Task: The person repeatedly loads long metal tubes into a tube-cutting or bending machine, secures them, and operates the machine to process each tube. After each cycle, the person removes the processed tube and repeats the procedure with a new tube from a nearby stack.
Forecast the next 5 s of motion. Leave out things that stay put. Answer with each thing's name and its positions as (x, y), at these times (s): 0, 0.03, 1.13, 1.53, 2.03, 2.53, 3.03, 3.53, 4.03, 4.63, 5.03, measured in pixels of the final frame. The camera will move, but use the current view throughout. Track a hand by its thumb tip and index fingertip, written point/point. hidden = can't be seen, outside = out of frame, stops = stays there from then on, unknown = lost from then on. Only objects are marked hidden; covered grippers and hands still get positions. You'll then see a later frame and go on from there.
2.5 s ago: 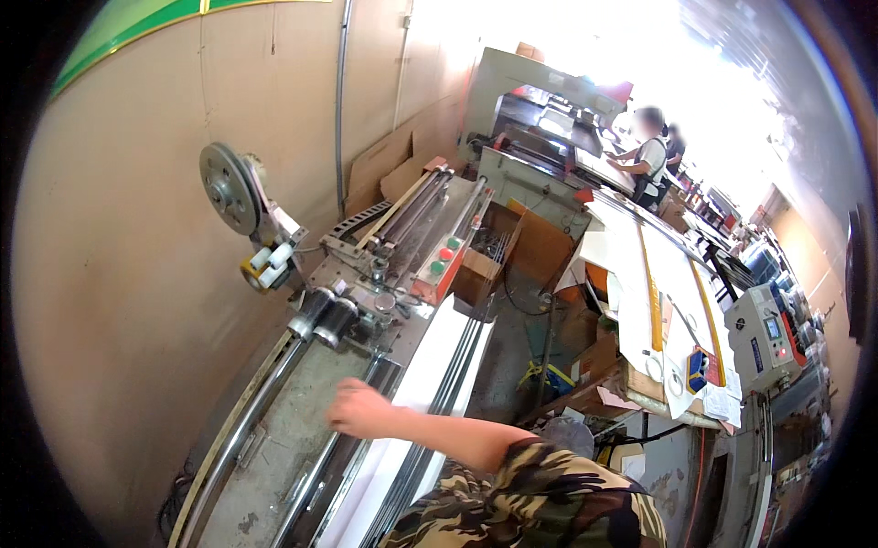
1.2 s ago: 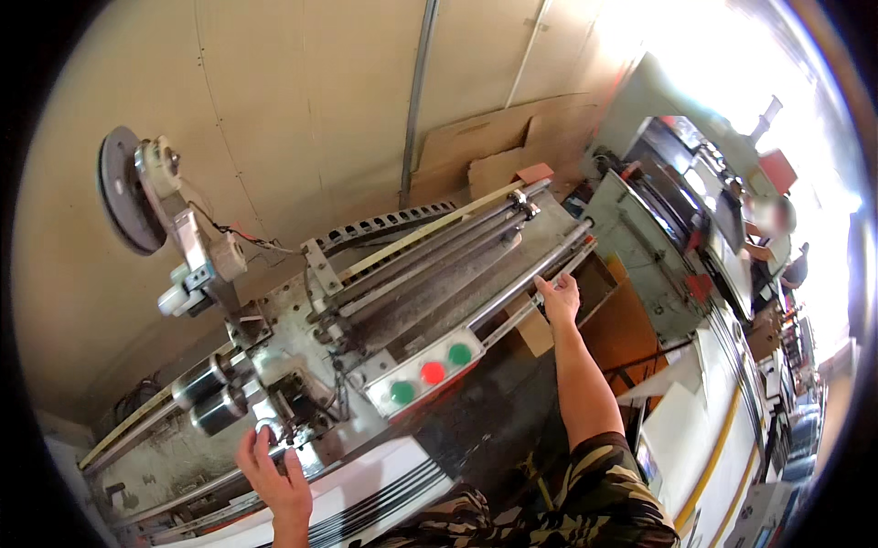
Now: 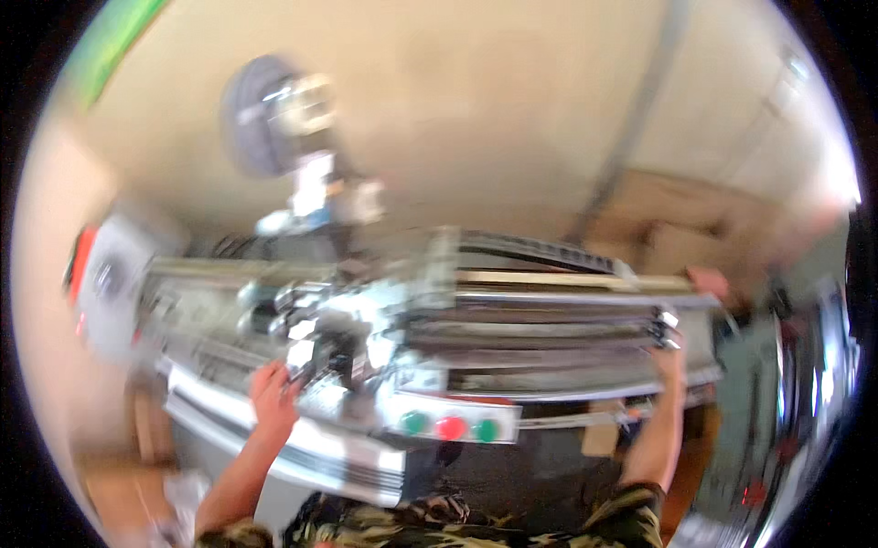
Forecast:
long thin dark metal tube: hidden hidden (268, 411) (286, 413) (285, 432) (289, 437) (300, 441) (328, 443) (394, 342) (400, 297) (427, 298)
left hand: (297, 386)/(291, 370) (307, 378)/(303, 362) (187, 360)/(190, 356) (237, 286)/(243, 272) (359, 219)/(363, 197) (375, 201)/(375, 203) (353, 260)/(360, 264) (302, 270)/(295, 278) (331, 270)/(328, 276) (307, 267)/(310, 267) (297, 267)/(301, 263)
right hand: (650, 348)/(666, 327) (659, 357)/(674, 335) (221, 397)/(231, 382) (250, 393)/(265, 399) (257, 408)/(270, 416) (264, 420)/(272, 413) (270, 415)/(282, 421) (289, 417)/(306, 424) (355, 333)/(373, 338) (374, 290)/(388, 293) (368, 289)/(381, 285)

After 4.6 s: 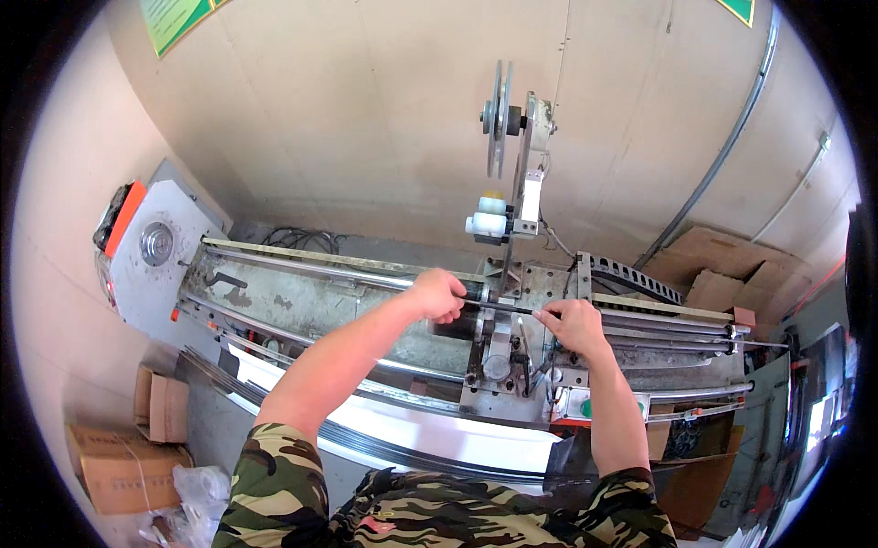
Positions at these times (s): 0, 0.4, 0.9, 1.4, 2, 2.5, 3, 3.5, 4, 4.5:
long thin dark metal tube: (560, 316) (575, 315) (584, 320) (574, 316) (528, 314) (445, 302) (309, 265) (240, 251) (226, 241) (239, 243)
left hand: (462, 302)/(462, 302) (450, 303)/(451, 299) (464, 305)/(465, 299) (471, 306)/(473, 292) (463, 342)/(465, 306) (407, 311)/(410, 296) (270, 276)/(271, 256) (216, 256)/(218, 243) (202, 244)/(204, 233) (199, 253)/(195, 219)
right hand: (537, 314)/(543, 316) (527, 315)/(532, 310) (590, 380)/(632, 357) (577, 322)/(589, 301) (541, 323)/(548, 314) (503, 368)/(519, 336) (323, 448)/(321, 422) (204, 386)/(202, 355) (217, 330)/(222, 288) (260, 295)/(271, 244)

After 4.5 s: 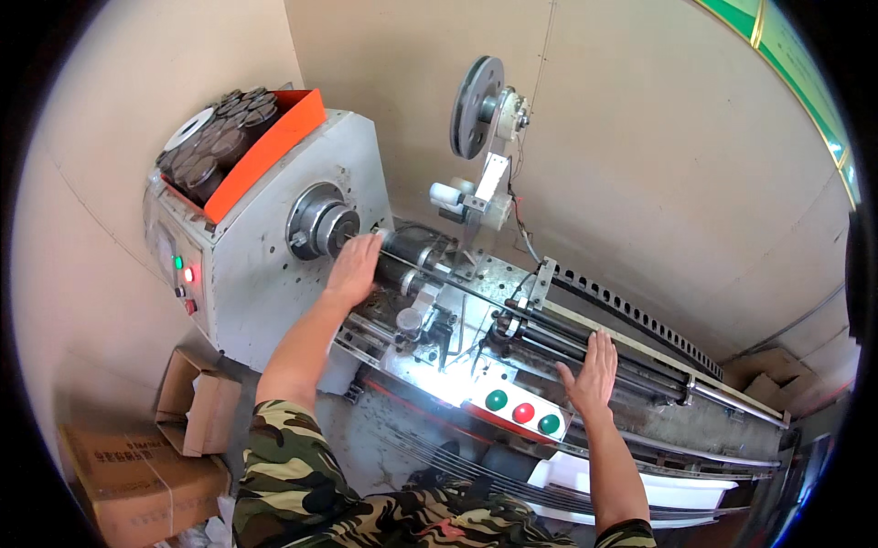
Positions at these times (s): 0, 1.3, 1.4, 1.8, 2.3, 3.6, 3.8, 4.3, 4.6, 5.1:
long thin dark metal tube: (480, 296) (489, 297) (494, 300) (497, 301) (505, 300) (516, 304) (516, 304) (524, 308) (530, 312) (537, 315)
left hand: (374, 282)/(380, 238) (373, 250)/(380, 245) (373, 251)/(381, 245) (375, 249)/(382, 244) (386, 251)/(394, 244) (409, 261)/(426, 248) (415, 263)/(429, 251) (419, 267)/(439, 253) (419, 264)/(440, 253) unknown

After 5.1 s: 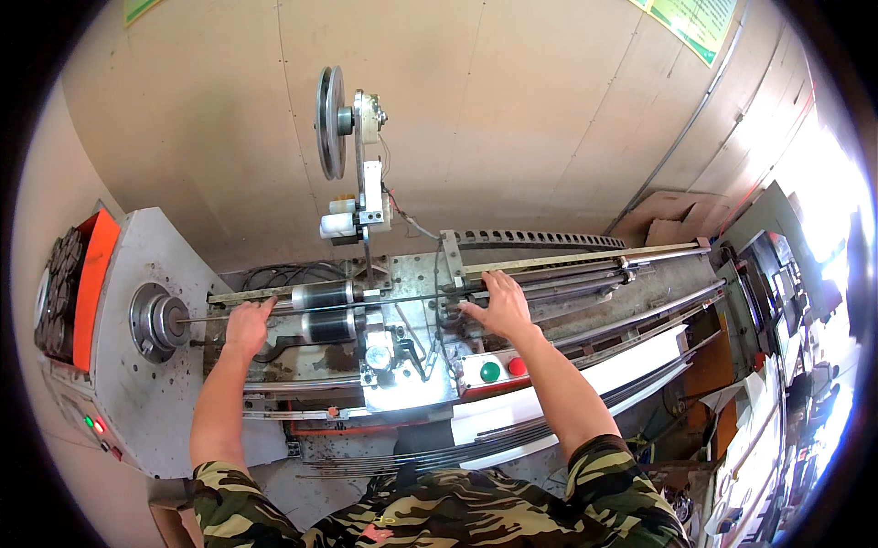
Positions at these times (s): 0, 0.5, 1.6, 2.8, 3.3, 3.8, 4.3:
right hand: (463, 305)/(486, 274) (467, 304)/(489, 273) (468, 291)/(484, 267) (470, 291)/(482, 269) (453, 291)/(461, 273) (466, 288)/(471, 272) (475, 285)/(481, 271)

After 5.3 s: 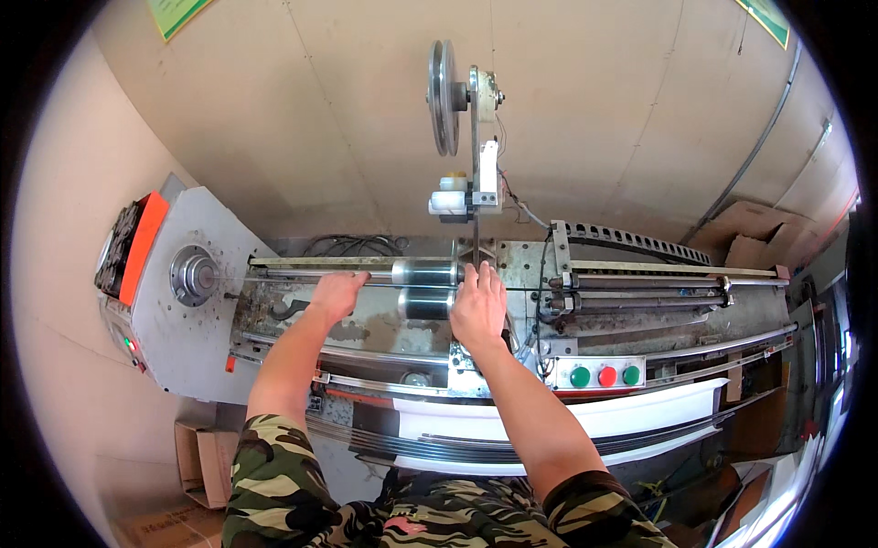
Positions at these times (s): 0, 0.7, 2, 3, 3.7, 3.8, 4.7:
long thin dark metal tube: (401, 285) (398, 284) (388, 289) (386, 287) (384, 289) (384, 289) (372, 288)
left hand: (351, 290)/(363, 279) (372, 290)/(381, 282) (309, 287)/(319, 279) (365, 292)/(373, 284) (385, 292)/(391, 287) (384, 293)/(391, 287) (343, 293)/(353, 285)
right hand: (465, 290)/(473, 266) (474, 287)/(483, 266) (480, 287)/(489, 269) (471, 288)/(478, 267) (471, 291)/(478, 270) (472, 291)/(479, 270) (485, 290)/(493, 273)

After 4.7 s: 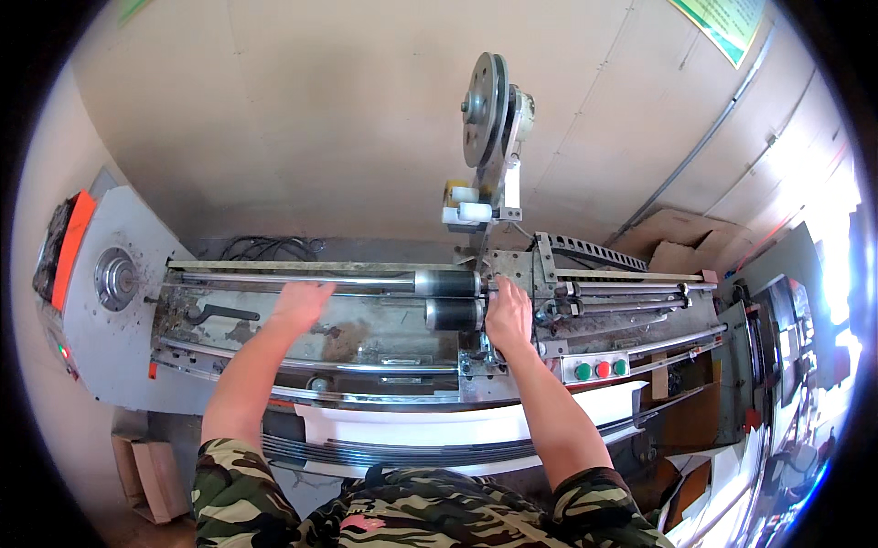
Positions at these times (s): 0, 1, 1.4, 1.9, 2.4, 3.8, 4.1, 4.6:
long thin dark metal tube: (359, 295) (363, 295) (371, 295) (370, 294) (365, 294) (324, 293) (303, 290) (255, 289)
left hand: (317, 300)/(328, 290) (315, 298)/(327, 289) (347, 299)/(359, 290) (380, 301)/(387, 295) (386, 301)/(393, 294) (377, 298)/(388, 290) (321, 296)/(335, 286) (217, 290)/(232, 279)
right hand: (494, 297)/(500, 279) (487, 301)/(494, 275) (487, 299)/(493, 275) (485, 297)/(493, 275) (488, 296)/(495, 275) (468, 298)/(477, 276) (378, 305)/(391, 283) (319, 302)/(332, 290)

